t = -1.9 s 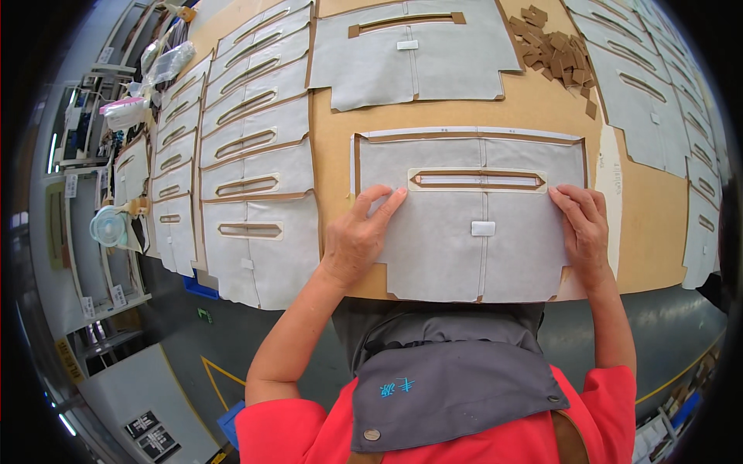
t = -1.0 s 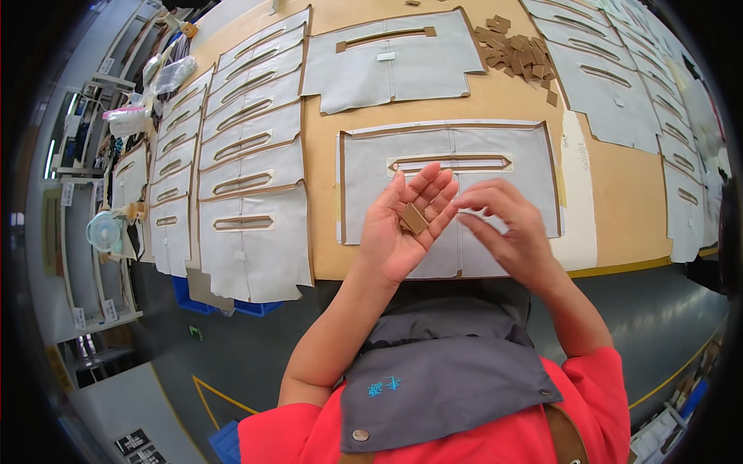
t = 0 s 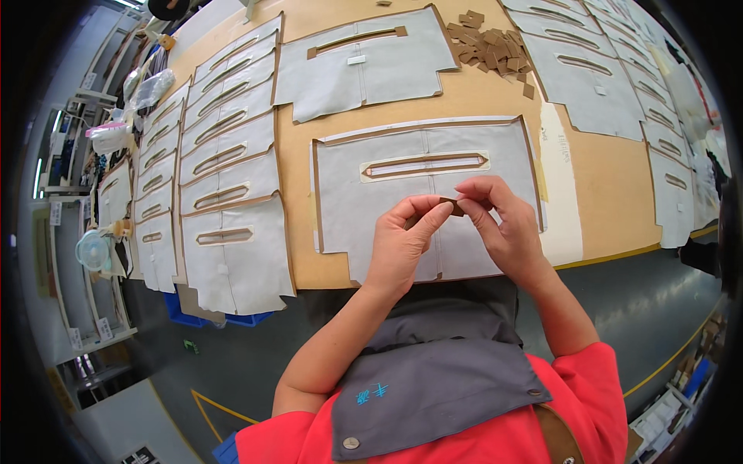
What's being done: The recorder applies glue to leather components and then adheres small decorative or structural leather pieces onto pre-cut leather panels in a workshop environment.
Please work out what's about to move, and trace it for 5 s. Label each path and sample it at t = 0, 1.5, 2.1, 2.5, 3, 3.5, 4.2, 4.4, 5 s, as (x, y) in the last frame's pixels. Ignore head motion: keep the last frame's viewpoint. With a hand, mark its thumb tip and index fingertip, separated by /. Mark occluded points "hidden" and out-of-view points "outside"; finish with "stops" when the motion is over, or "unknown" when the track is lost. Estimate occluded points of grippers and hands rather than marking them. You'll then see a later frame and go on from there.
small brown leather tab: (452, 205) (487, 162) stops
left hand: (442, 206)/(443, 199) (466, 213)/(483, 195) (468, 211)/(483, 194) (470, 212)/(483, 194) (470, 211)/(483, 192) (471, 208)/(482, 193) (469, 176)/(471, 164) (487, 152)/(475, 139) (409, 131)/(433, 138)
right hand: (466, 204)/(462, 190) (491, 152)/(498, 160) (492, 151)/(499, 159) (492, 151)/(498, 158) (491, 151)/(500, 158) (492, 151)/(500, 156) (502, 170)/(501, 154) (494, 196)/(490, 166) (550, 228)/(499, 222)

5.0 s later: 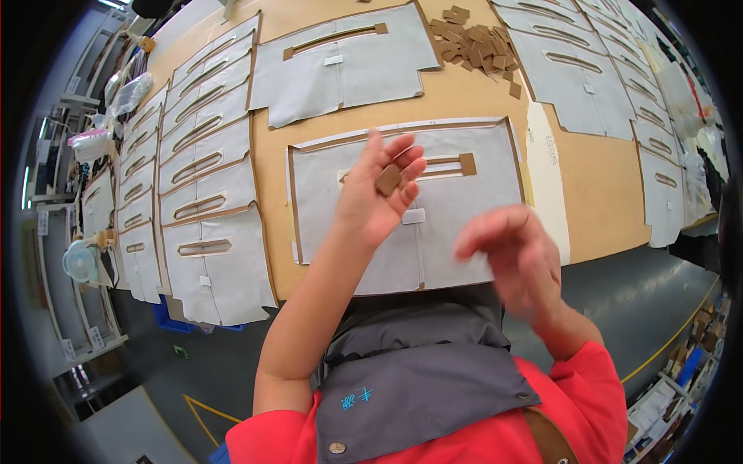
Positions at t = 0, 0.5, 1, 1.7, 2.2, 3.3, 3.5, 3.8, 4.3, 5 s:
small brown leather tab: hidden hidden (375, 261) (381, 260) (398, 260) (340, 185) stops
small stack of brown leather tabs: (389, 180) (359, 240) (377, 263) (382, 263) hidden (303, 192) stops
left hand: (382, 135)/(408, 141) (324, 198)/(372, 185) (351, 214)/(399, 203) (380, 223)/(402, 208) (389, 249)/(396, 250) (333, 183)/(332, 185) stops
right hand: (532, 244)/(477, 237) (404, 316)/(390, 301) (395, 256)/(380, 244) (407, 263)/(399, 256) (422, 260)/(418, 259) (385, 235)/(372, 209) (385, 235)/(372, 209) (384, 235)/(370, 208) (384, 235)/(367, 208) (375, 241)/(356, 201)

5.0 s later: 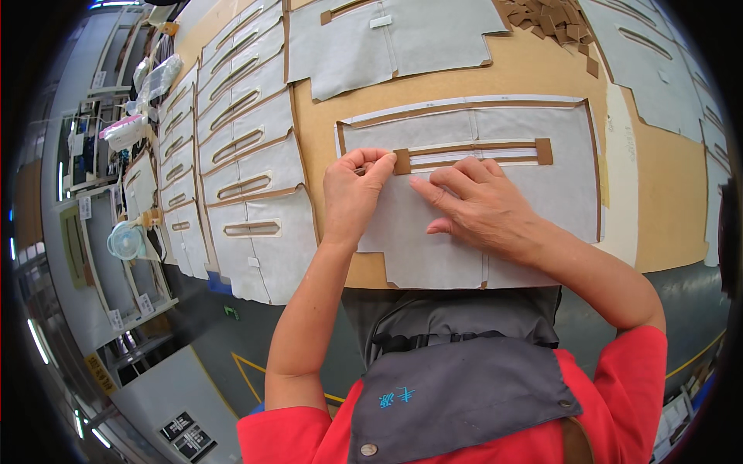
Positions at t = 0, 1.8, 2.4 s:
left hand: (390, 156)/(388, 159) (414, 186)/(405, 152) (412, 180)/(405, 149)
right hand: (440, 229)/(422, 185) (545, 190)/(545, 152) (589, 132)/(602, 101)

